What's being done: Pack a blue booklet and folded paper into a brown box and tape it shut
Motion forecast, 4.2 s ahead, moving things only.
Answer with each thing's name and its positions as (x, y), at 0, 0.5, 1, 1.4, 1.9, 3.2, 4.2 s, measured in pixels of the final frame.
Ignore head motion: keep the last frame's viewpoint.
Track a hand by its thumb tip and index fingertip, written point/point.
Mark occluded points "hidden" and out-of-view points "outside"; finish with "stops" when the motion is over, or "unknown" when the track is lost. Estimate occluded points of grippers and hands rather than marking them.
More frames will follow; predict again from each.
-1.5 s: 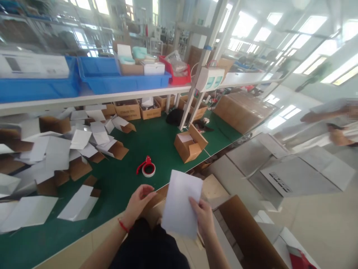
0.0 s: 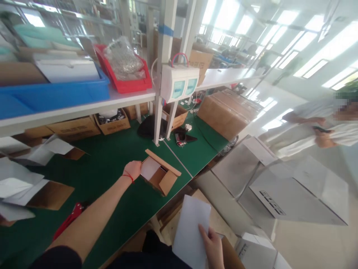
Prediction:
white sheet of paper: (191, 232) (155, 231) outside outside outside outside outside
small brown cardboard box: (158, 175) (109, 221) (49, 251) (107, 231) (114, 228) (109, 226) (109, 226)
left hand: (143, 165)/(141, 169) (70, 251)/(70, 263) outside outside outside outside outside
right hand: (200, 225)/(200, 236) (160, 224)/(164, 228) (99, 254)/(108, 256) (108, 241)/(113, 238) (140, 217)/(149, 220) outside/(119, 248) outside

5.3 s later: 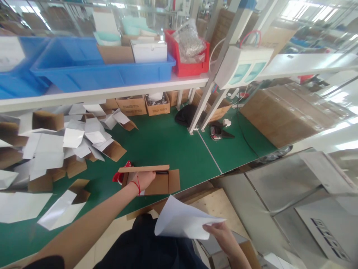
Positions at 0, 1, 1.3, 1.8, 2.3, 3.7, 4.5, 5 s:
white sheet of paper: (185, 220) (186, 210) (187, 214) (184, 213) (186, 211) (184, 209) (198, 198) (171, 199)
small brown cardboard box: (152, 181) (152, 181) (152, 181) (152, 181) (150, 181) (148, 181) (140, 180) (140, 180)
blue booklet: hidden (144, 187) (139, 182) (139, 182) (139, 182) (139, 182) (143, 184) (132, 188)
left hand: (148, 173)/(151, 175) (144, 183)/(148, 180) unknown
right hand: (204, 226)/(199, 222) (202, 214)/(198, 212) (203, 219)/(200, 218) (202, 219)/(198, 215) (203, 216)/(200, 213) (203, 213)/(198, 211) (213, 207)/(208, 204) (189, 208)/(184, 200)

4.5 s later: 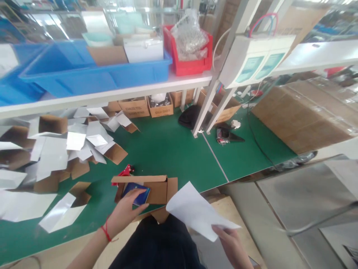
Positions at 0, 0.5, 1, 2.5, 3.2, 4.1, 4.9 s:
white sheet of paper: (197, 212) (164, 215) (152, 230) (145, 217) (137, 223) (150, 243) (141, 234)
blue booklet: (136, 194) (122, 199) stops
left hand: (146, 203)/(146, 192) (146, 217)/(153, 211) (140, 225)/(148, 210) (128, 207)/(137, 196) (131, 212)/(136, 200) (139, 227)/(147, 232) (134, 218)/(139, 211)
right hand: (214, 226)/(209, 220) (183, 228)/(181, 216) (160, 221)/(161, 218) (161, 227)/(158, 221) (165, 205)/(153, 206) (162, 218)/(165, 217) (147, 227)/(153, 213)

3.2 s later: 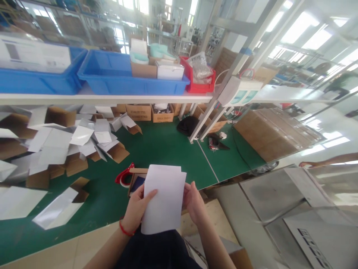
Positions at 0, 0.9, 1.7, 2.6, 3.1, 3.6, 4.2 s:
white sheet of paper: (163, 199) (170, 218) (160, 214) (167, 205) (163, 189) stops
left hand: (159, 190)/(155, 186) (164, 203)/(164, 212) (155, 200)/(154, 198) (158, 193)/(154, 196) unknown
right hand: (188, 181)/(175, 186) (180, 198)/(178, 202) (169, 204)/(167, 199) (177, 200)/(183, 209) (191, 200)/(185, 200) (192, 193)/(191, 202) (191, 193)/(190, 202)

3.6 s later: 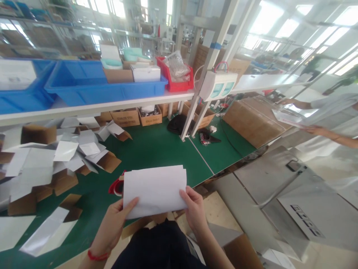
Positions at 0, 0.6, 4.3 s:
white sheet of paper: (155, 191) (152, 191) (182, 174)
left hand: (140, 198)/(138, 197) (134, 199)/(124, 192) (167, 188)/(168, 199)
right hand: (181, 191)/(182, 200) (180, 191)/(182, 200) (184, 187)/(177, 187)

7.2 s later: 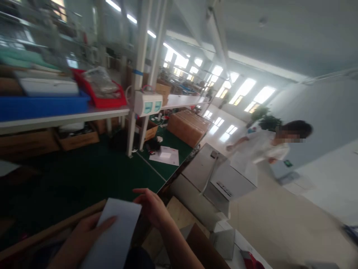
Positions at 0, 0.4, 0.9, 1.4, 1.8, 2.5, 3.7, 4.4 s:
white sheet of paper: (115, 232) (111, 239) (106, 247) (112, 257) outside outside (99, 238) (84, 228)
right hand: (145, 191)/(132, 194) (126, 212)/(122, 218) (123, 218)/(126, 212) (117, 229)/(120, 230) (113, 236)/(118, 233) (87, 258)/(100, 256) (107, 235)/(109, 235) (98, 221)/(93, 224)

